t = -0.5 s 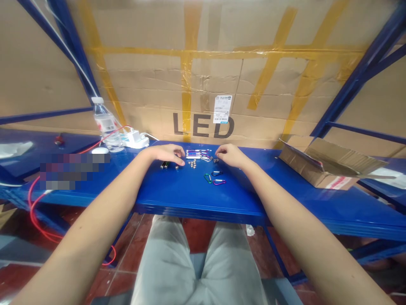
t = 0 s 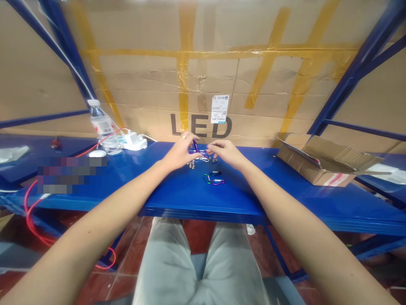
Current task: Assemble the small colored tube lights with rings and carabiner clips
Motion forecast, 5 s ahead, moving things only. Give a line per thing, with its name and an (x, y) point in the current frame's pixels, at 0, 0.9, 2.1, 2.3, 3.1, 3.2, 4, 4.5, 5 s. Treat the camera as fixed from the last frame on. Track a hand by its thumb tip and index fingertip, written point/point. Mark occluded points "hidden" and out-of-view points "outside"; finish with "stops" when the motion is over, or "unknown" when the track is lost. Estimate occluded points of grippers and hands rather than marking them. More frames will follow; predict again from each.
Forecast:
purple tube light: (196, 147) (208, 151) (208, 154) stops
left hand: (200, 154)/(199, 141) (191, 163)/(192, 165) (186, 165)/(189, 165) (188, 166)/(191, 166) (191, 157)/(192, 156) (194, 153)/(195, 152) (193, 149)/(198, 148) (199, 156)/(205, 156) (201, 158)/(208, 157)
right hand: (209, 147)/(207, 151) (208, 154)/(209, 153) (205, 160)/(207, 156) (204, 161)/(206, 156) (207, 163)/(206, 159) (208, 163)/(206, 160) (210, 160)/(204, 158) stops

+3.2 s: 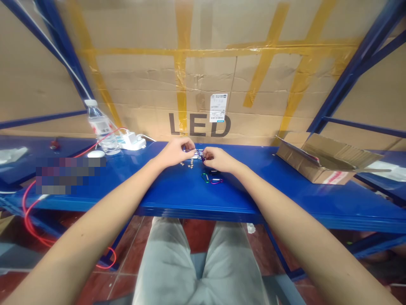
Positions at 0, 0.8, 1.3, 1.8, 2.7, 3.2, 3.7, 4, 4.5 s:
purple tube light: (204, 156) (204, 155) (205, 155) (205, 155) (203, 158) (203, 162) (199, 161) (199, 159) (198, 164)
left hand: (192, 153)/(194, 152) (191, 149)/(196, 147) (197, 155)/(203, 155) (199, 157)/(206, 156) (182, 164)/(187, 164) (181, 165)/(183, 165) (183, 166)/(185, 164) (184, 162)/(186, 162) (187, 158)/(189, 158)
right hand: (206, 163)/(204, 159) (208, 159)/(203, 158) (208, 159)/(204, 157) (209, 160)/(204, 158) (202, 165)/(203, 162) (202, 169)/(200, 166) (199, 167)/(198, 164) (198, 166)/(198, 162) (200, 168)/(194, 169)

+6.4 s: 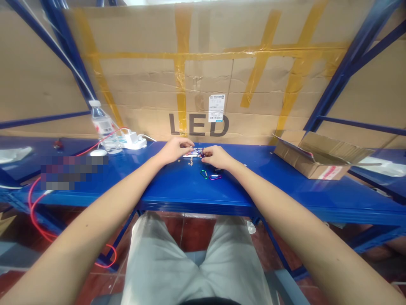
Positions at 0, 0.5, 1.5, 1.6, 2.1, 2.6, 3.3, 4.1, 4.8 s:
left hand: (191, 150)/(194, 148) (192, 149)/(195, 148) (184, 160)/(187, 162) (186, 160)/(188, 162) (203, 153)/(207, 151) (204, 153)/(208, 152) (202, 152)/(204, 152) (179, 162)/(180, 161) (182, 162)/(187, 161)

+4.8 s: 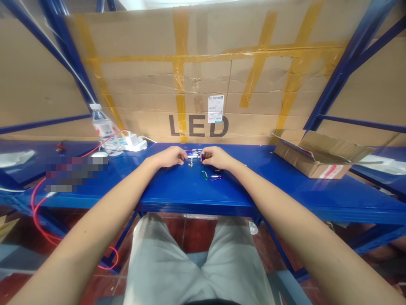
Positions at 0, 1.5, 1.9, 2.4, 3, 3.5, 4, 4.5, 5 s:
purple tube light: (203, 156) (200, 155) (195, 151) (191, 144) (191, 143) (197, 150) (198, 148) (198, 152) (201, 150)
small end cap with key ring: hidden hidden (212, 159) (213, 158) (217, 156) (207, 143) (203, 147) (203, 152) (204, 151)
left hand: (182, 163)/(187, 162) (202, 156)/(202, 154) (197, 143)/(198, 145) (191, 142)/(195, 141) (192, 143)/(195, 142) (201, 150)/(201, 148) (200, 151)/(201, 151) (199, 151)/(200, 154) (200, 152)/(203, 154)
right hand: (203, 162)/(202, 160) (201, 162)/(199, 157) (206, 150)/(207, 147) (216, 161)/(212, 159) (221, 156)/(215, 156) (206, 142)/(208, 143) (204, 149)/(203, 149) (205, 151)/(206, 157) (205, 155)/(208, 155)

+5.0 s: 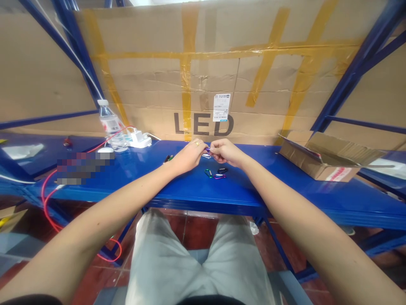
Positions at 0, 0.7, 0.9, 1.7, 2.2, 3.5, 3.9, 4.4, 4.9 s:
purple tube light: (206, 148) (205, 149) (205, 150) (206, 150) (198, 148) (199, 152) (200, 152) (201, 152) (197, 148)
purple carabiner clip: (220, 176) (220, 176) (220, 176) (220, 176) (220, 176) (208, 160) (207, 158) (206, 157) (213, 152)
small end cap with key ring: (210, 149) (209, 149) (209, 150) (210, 151) (202, 147) (204, 154) (203, 154) (204, 154) (206, 149)
left hand: (205, 151)/(208, 152) (205, 150)/(202, 157) (206, 151)/(205, 156) (205, 151)/(206, 154) (201, 148)/(202, 149) (195, 154)/(200, 153) (195, 155)/(199, 154) (198, 155)/(202, 159) (196, 150)/(199, 149)
right hand: (210, 154)/(214, 154) (211, 149)/(210, 155) (211, 150)/(211, 156) (207, 151)/(212, 154) (222, 171)/(221, 168) (209, 158)/(208, 160) (209, 157)/(207, 161) (209, 158)/(207, 161) (214, 151)/(212, 152)

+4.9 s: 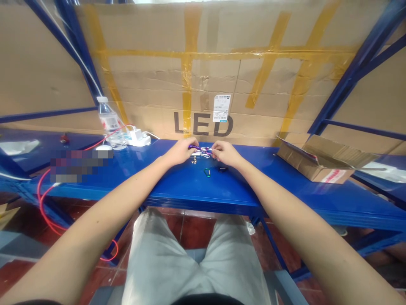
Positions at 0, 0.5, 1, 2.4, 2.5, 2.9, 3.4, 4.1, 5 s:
left hand: (195, 149)/(198, 148) (205, 149)/(206, 145) (195, 131)/(204, 135) (187, 126)/(204, 139) stops
right hand: (213, 151)/(211, 152) (206, 153)/(210, 156) (205, 153)/(204, 159) (205, 153)/(203, 159) (206, 153)/(203, 159) (205, 153)/(203, 158) (204, 153)/(202, 158) (204, 153)/(204, 158) (205, 151)/(206, 157)

